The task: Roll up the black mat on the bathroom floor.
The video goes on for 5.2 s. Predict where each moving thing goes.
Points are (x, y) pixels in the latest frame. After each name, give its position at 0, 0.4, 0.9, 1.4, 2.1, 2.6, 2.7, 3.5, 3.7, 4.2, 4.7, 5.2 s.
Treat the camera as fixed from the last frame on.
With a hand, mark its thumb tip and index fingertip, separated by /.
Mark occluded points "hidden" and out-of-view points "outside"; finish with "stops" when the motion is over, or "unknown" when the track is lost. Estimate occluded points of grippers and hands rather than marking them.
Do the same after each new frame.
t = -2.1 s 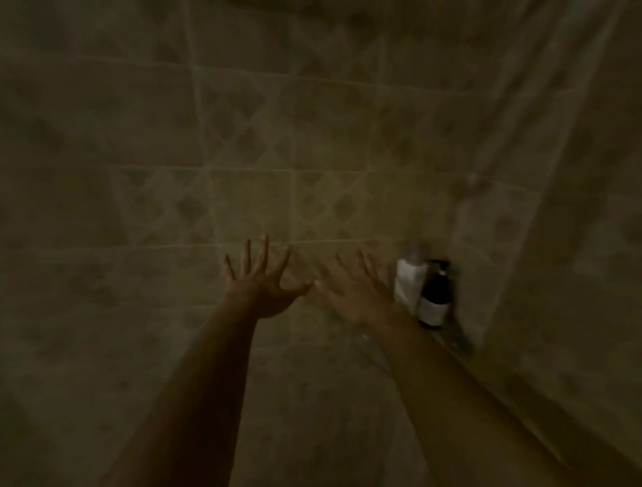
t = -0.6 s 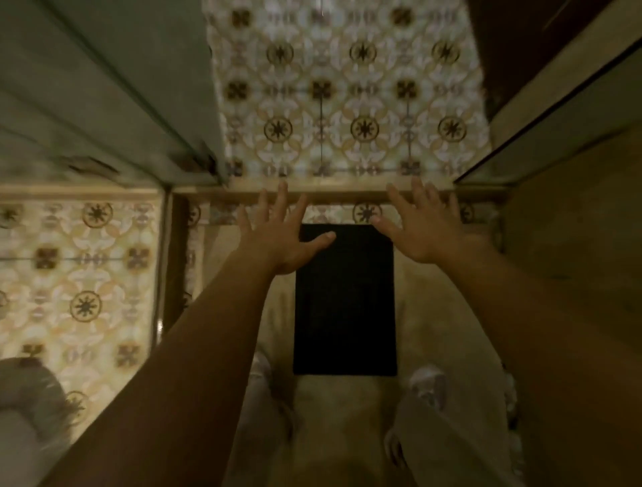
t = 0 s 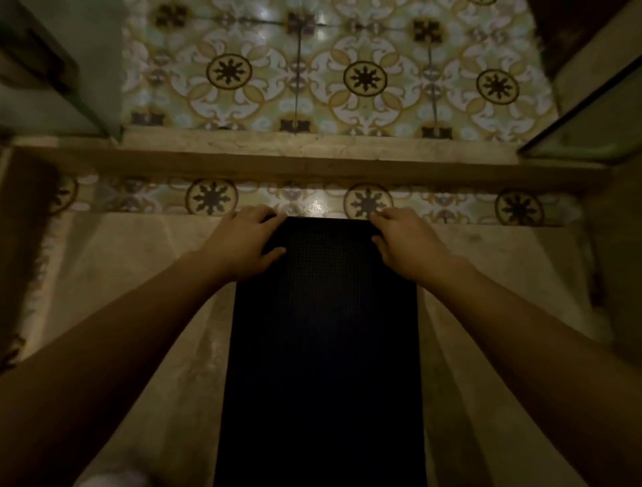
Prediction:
black mat: (323, 351) (326, 347) (326, 346) (327, 330) (328, 335) (327, 328) (327, 330) (326, 345) (327, 350) (326, 356) (327, 359) (326, 368)
left hand: (284, 248)/(283, 210) (286, 259)/(283, 254) (283, 246)/(284, 234) (281, 227)/(287, 214) (279, 238)/(291, 216) (277, 242)/(287, 230) (275, 243)/(286, 232) (273, 246)/(283, 236) (273, 259)/(284, 246) (272, 261)/(281, 253) (275, 260)/(287, 247) (273, 269)/(281, 252)
right hand: (374, 234)/(375, 218) (377, 249)/(380, 238) (375, 253)/(380, 245) (392, 239)/(382, 216) (397, 249)/(383, 230) (392, 252)/(380, 230) (395, 255)/(382, 236) (383, 257)/(373, 241) (385, 267)/(373, 244) (389, 270)/(375, 248) (389, 270)/(379, 249) (392, 280)/(381, 261)

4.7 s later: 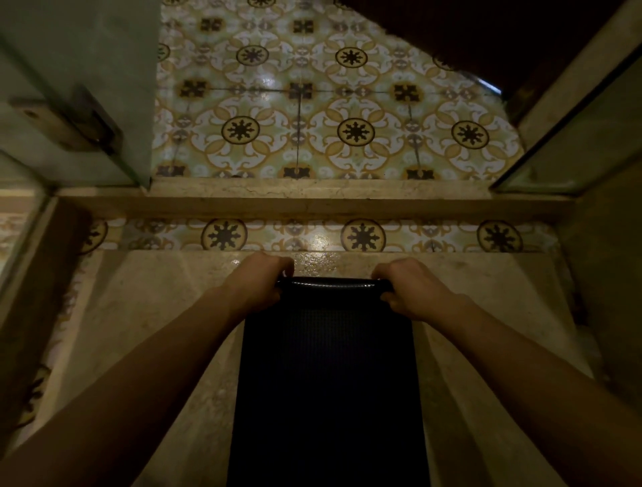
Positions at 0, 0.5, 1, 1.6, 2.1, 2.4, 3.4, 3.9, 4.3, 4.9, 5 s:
black mat: (330, 380) (329, 388) (329, 393) (330, 398) (329, 403) (329, 403) (332, 353) (334, 349) (332, 351) stops
left hand: (280, 288)/(291, 276) (278, 296)/(286, 281) (280, 303)/(288, 292) (279, 311)/(287, 303) (274, 316)/(283, 309) (274, 325)/(283, 304) (279, 288)/(279, 271) (277, 301)/(279, 279) (274, 301)/(275, 287) (273, 279)/(267, 279) (278, 274)/(269, 280)
right hand: (383, 294)/(373, 276) (386, 303)/(375, 286) (386, 309)/(375, 291) (387, 323)/(378, 307) (387, 329)/(374, 310) (383, 338)/(372, 311) (382, 297)/(375, 279) (390, 304)/(380, 276) (395, 302)/(385, 281) (394, 303)/(382, 287) (395, 305)/(382, 288)

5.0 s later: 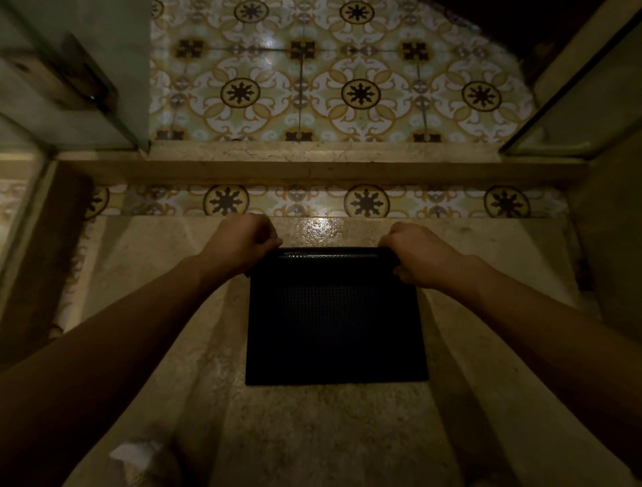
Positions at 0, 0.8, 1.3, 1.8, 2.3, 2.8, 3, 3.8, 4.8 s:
black mat: (335, 314) (336, 319) (335, 323) (334, 326) (334, 329) (335, 333) (334, 333) (335, 340) (335, 347)
left hand: (281, 236)/(271, 242) (274, 273)/(286, 260) (275, 293)/(288, 265) (268, 300)/(283, 278) (269, 309)/(282, 285) (267, 317)/(278, 290) (265, 316)/(278, 291) (262, 335)/(283, 296) (253, 354)/(268, 313)
right hand: (397, 268)/(385, 251) (395, 281)/(382, 257) (392, 299)/(380, 267) (396, 309)/(381, 273) (397, 310)/(380, 273) (399, 318)/(382, 283) (400, 318)/(384, 289) (422, 342)/(393, 301) (421, 371)/(401, 316)

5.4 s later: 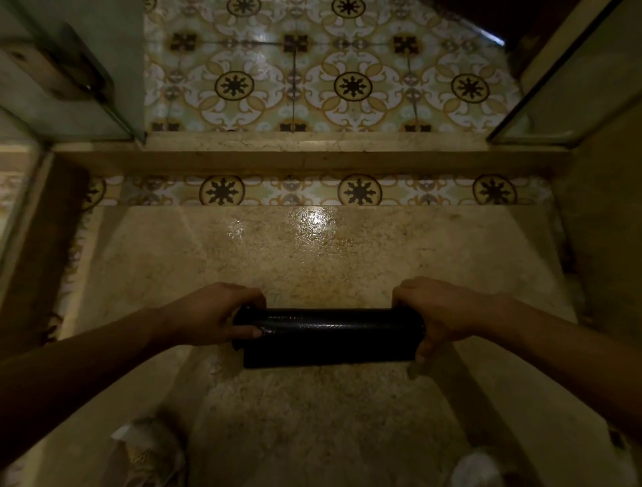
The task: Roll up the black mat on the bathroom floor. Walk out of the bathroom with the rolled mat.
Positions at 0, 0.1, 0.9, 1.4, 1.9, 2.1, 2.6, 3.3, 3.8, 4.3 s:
black mat: (330, 335) (330, 336) (333, 351) (313, 197) hidden hidden hidden hidden hidden outside
left hand: (261, 330)/(265, 309) (261, 335)/(268, 307) (258, 377)/(266, 334) (193, 230)/(203, 175) unknown
right hand: (417, 360)/(399, 313) (417, 355)/(398, 312) (408, 372)/(403, 344) (435, 225)/(425, 169) unknown

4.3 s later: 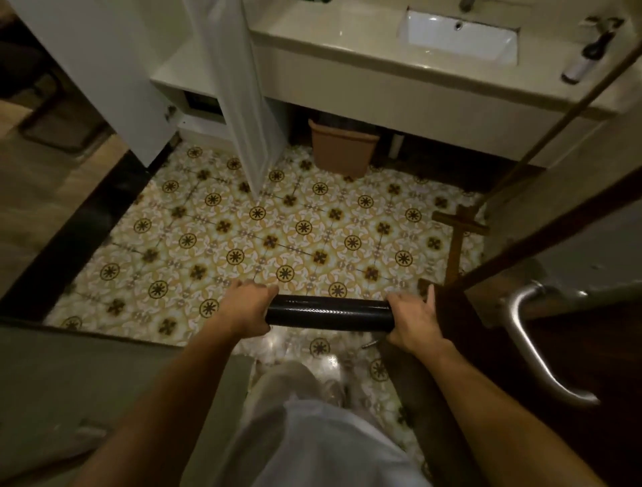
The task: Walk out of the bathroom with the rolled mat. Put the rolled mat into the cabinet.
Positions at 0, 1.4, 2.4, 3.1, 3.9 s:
black mat: (329, 313) (134, 94) outside outside (211, 33)
left hand: (271, 323)/(276, 301) (96, 112)/(94, 98) outside/(71, 2) outside (192, 26)/(191, 36)
right hand: (386, 335)/(386, 307) (183, 92)/(174, 80) outside outside (231, 32)/(235, 35)

